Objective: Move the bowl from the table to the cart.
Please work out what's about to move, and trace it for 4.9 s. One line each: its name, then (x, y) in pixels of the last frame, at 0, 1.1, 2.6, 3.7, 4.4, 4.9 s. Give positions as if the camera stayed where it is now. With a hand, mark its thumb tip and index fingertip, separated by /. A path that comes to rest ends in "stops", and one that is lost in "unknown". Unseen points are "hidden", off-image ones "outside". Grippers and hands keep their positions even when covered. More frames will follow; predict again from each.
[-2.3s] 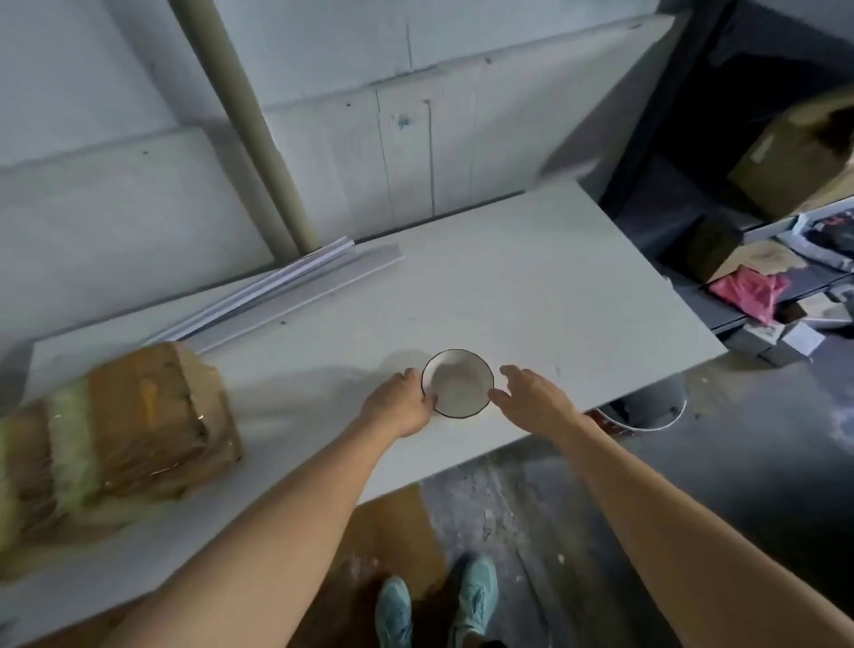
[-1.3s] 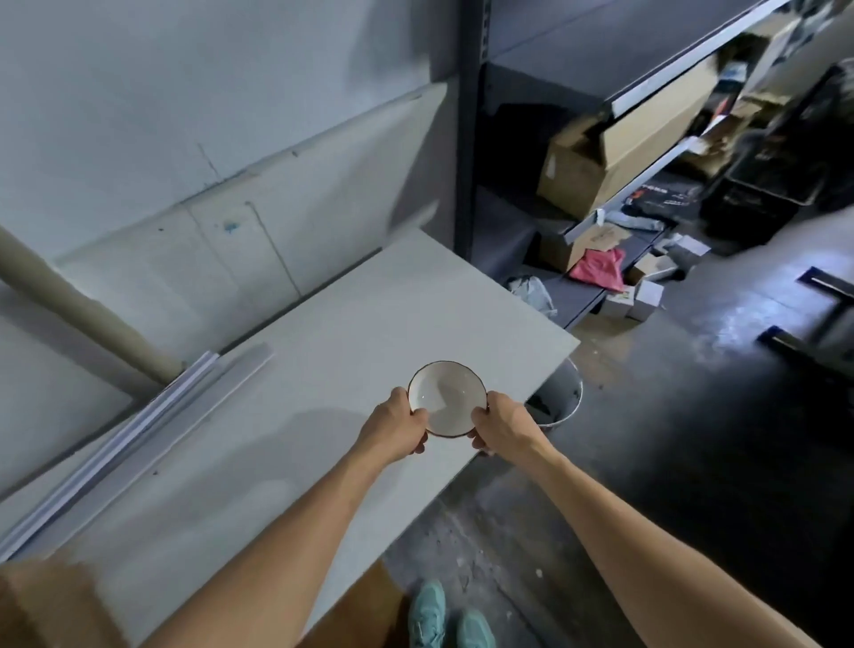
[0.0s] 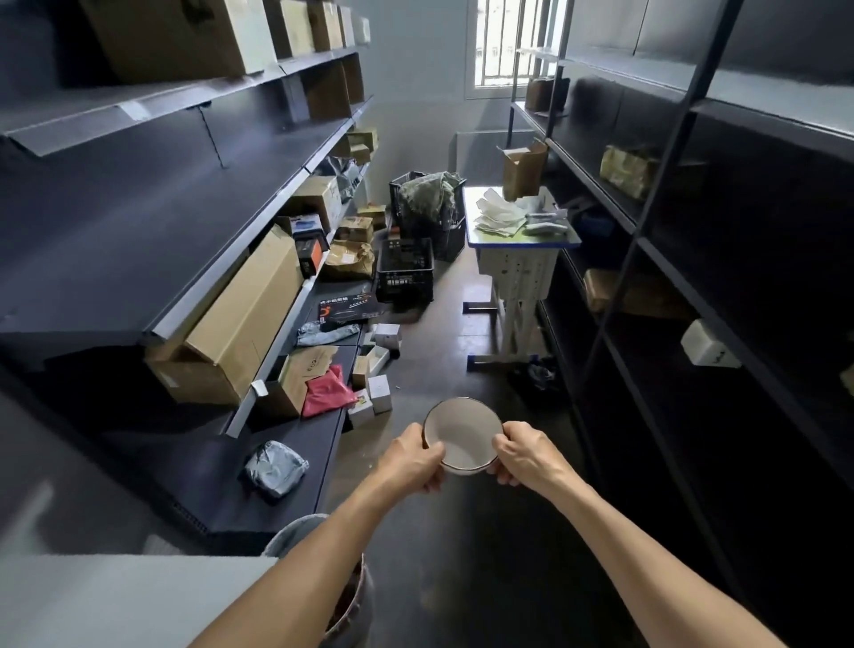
white bowl with brown rim: (462, 434) (442, 261) (436, 177) (485, 173) (482, 170) (486, 186)
left hand: (434, 450)/(435, 451) (426, 265)/(426, 271) (426, 181)/(427, 185) (475, 173)/(478, 178) (476, 166)/(474, 168) (480, 183)/(481, 186)
right hand: (505, 445)/(495, 458) (463, 266)/(460, 275) (450, 179)/(446, 184) (489, 175)/(487, 178) (483, 176)/(481, 180) (487, 190)/(485, 195)

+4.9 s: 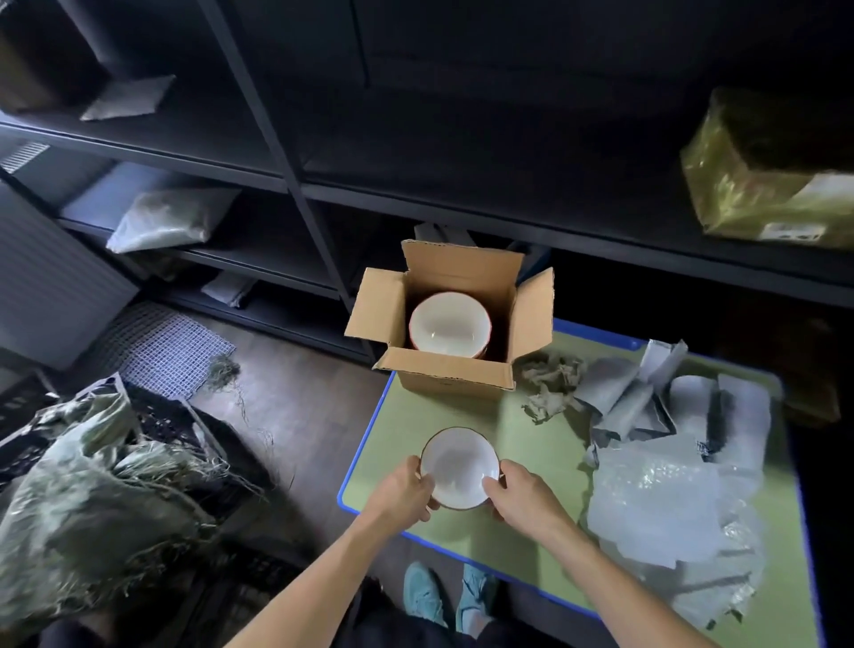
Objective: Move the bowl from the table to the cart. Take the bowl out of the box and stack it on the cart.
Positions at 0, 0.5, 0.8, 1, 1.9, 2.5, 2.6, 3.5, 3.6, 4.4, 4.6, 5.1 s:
white bowl with red rim: (450, 326) (450, 326) (450, 326) (450, 326) (445, 324) (445, 317) (446, 313) (458, 453) (459, 468) stops
left hand: (427, 477)/(426, 473) (428, 469)/(418, 454) (420, 411)/(427, 406) (419, 355)/(416, 367) (440, 353)/(392, 290) (444, 354)/(398, 289) (441, 354)/(395, 291) (418, 437)/(415, 428) (418, 454)/(414, 446) (424, 450)/(425, 440) (429, 444)/(424, 430) (411, 372)/(406, 375)
right hand: (490, 479)/(499, 494) (493, 473)/(500, 466) (516, 444)/(509, 428) (508, 393)/(501, 388) (477, 327)/(488, 321) (489, 320)/(493, 308) (494, 316)/(494, 307) (513, 449)/(503, 422) (511, 465)/(503, 439) (502, 471)/(506, 447) (494, 468)/(507, 440) (473, 399)/(469, 398)

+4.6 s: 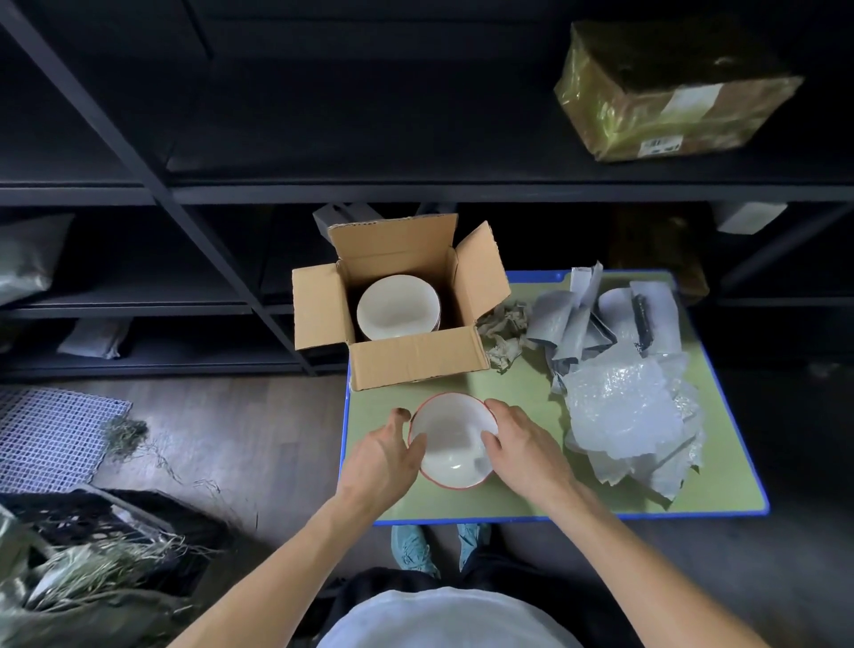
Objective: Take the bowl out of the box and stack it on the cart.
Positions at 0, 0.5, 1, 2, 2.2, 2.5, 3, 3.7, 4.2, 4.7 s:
white bowl with dark rim: (398, 309) (398, 309) (398, 309) (401, 286) (417, 302) (441, 369) (454, 438) stops
white bowl with dark rim: hidden hidden hidden hidden (376, 316) (376, 316) (376, 316) (376, 316) (376, 316) (381, 298)
left hand: (420, 428)/(407, 417) (396, 363)/(389, 368) (397, 335)/(344, 311) (391, 341)/(344, 298) (362, 345)/(354, 314) (372, 373)/(397, 352) (407, 435)/(402, 432) (414, 411)/(410, 413) (384, 331)/(353, 323) (387, 326)/(355, 316)
right hand: (486, 427)/(488, 398) (461, 369)/(455, 370) (421, 309)/(433, 302) (456, 279)/(447, 262) (474, 292)/(459, 265) (500, 357)/(482, 333) (505, 426)/(492, 400) (484, 390)/(476, 380) (437, 314)/(432, 313) (422, 312)/(433, 294)

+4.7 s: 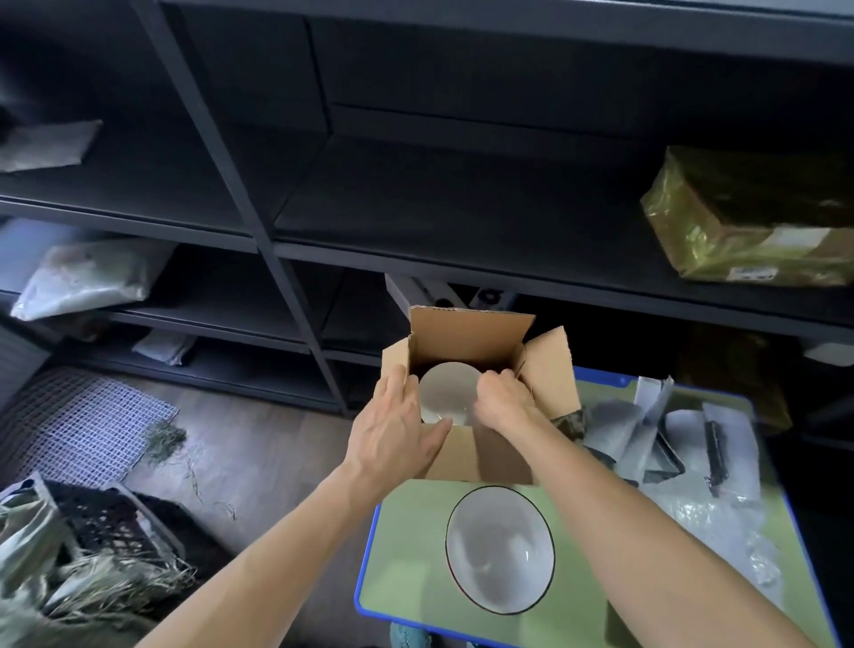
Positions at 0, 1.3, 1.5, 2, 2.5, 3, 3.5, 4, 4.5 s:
white bowl with dark rim: (451, 394) (482, 404) (508, 441) (514, 545) (500, 551) stops
left hand: (448, 414)/(416, 396) (429, 390)/(435, 384) (450, 425)/(457, 413) (460, 525)/(453, 517) (458, 537)/(449, 516) (458, 487)/(448, 485) (424, 394)/(401, 372) (416, 396)/(401, 356) (421, 394)/(398, 348)
right hand: (481, 400)/(492, 382) (533, 402)/(522, 382) (562, 441)/(551, 428) (568, 538)/(559, 511) (560, 549)/(546, 529) (534, 498)/(521, 465) (476, 397)/(485, 389) (483, 406)/(490, 379) (493, 379)/(496, 363)

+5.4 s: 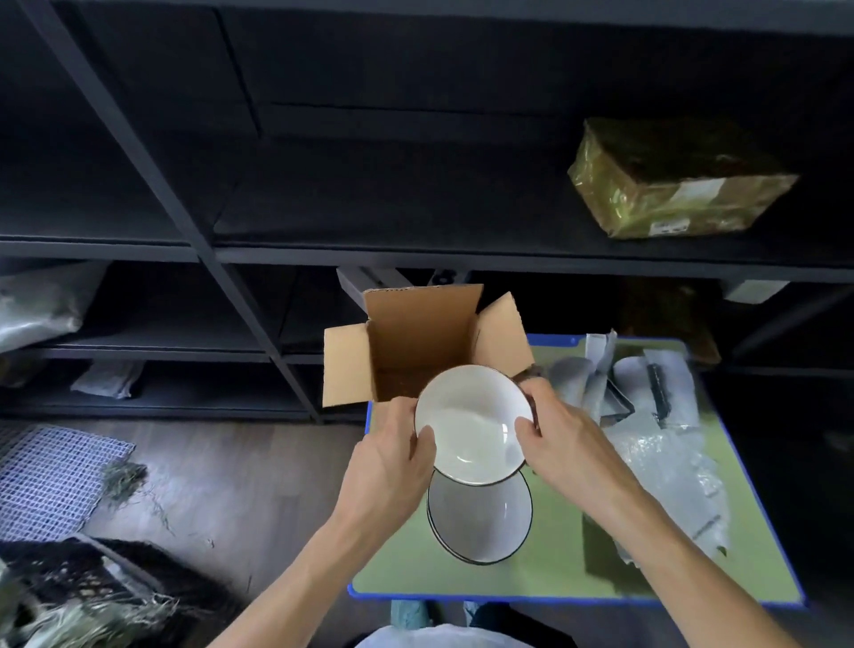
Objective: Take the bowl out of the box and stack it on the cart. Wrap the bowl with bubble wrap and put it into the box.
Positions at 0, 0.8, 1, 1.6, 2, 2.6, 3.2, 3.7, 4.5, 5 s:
white bowl with dark rim: (474, 424) (479, 499) stops
bubble wrap sheet: (650, 465) (650, 465) (650, 465) (650, 465) (650, 465) (650, 465) (635, 476) (634, 474) (635, 486) (585, 443)
left hand: (423, 426)/(427, 417) (437, 495)/(433, 467) (439, 486)/(432, 463) (430, 446)/(425, 427) (421, 409)/(426, 386) (452, 407)/(455, 390) (619, 455)/(607, 439) (622, 464)/(600, 436) (605, 433)/(611, 429) (533, 408)/(538, 414)
right hand: (527, 417)/(520, 394) (521, 496)/(522, 470) (520, 493)/(520, 465) (508, 458)/(516, 424) (490, 416)/(498, 392) (516, 421)/(512, 399) (692, 492)/(694, 473) (723, 484)/(708, 465) (699, 466)/(694, 458) (653, 411)/(655, 421)

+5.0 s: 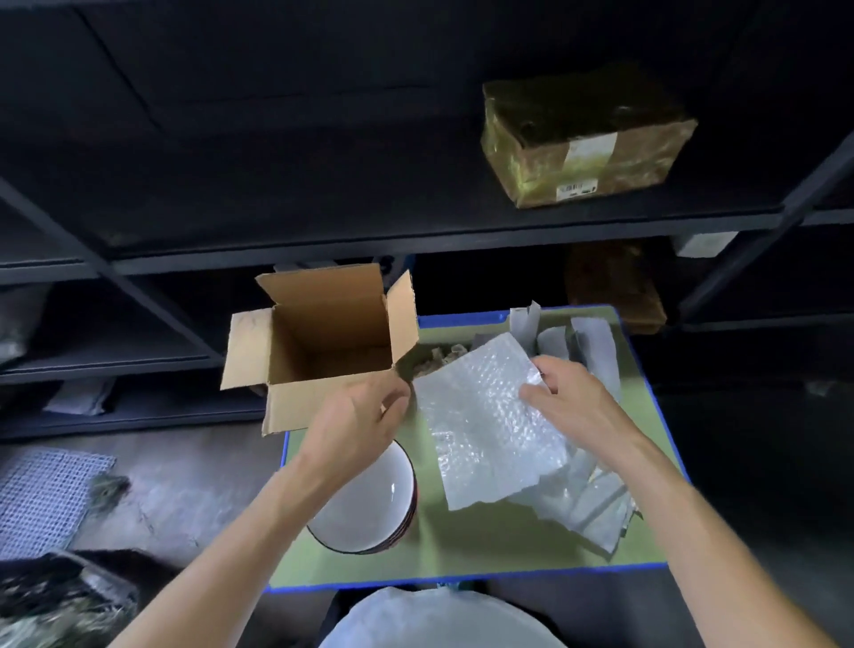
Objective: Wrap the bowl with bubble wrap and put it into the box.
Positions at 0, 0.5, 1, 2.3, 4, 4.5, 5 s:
white bowl with dark rim: (360, 497) (357, 491) (319, 460) (338, 393) hidden (347, 370) (340, 364)
bubble wrap sheet: (488, 421) (416, 414) (436, 365) (340, 464) hidden hidden hidden
left hand: (400, 395)/(406, 401) (316, 458)/(306, 453) (277, 425)/(277, 431) (292, 364)/(285, 377) unknown
right hand: (523, 386)/(531, 395) (442, 377)/(449, 392) (465, 350)/(479, 362) (371, 370)/(358, 361) unknown

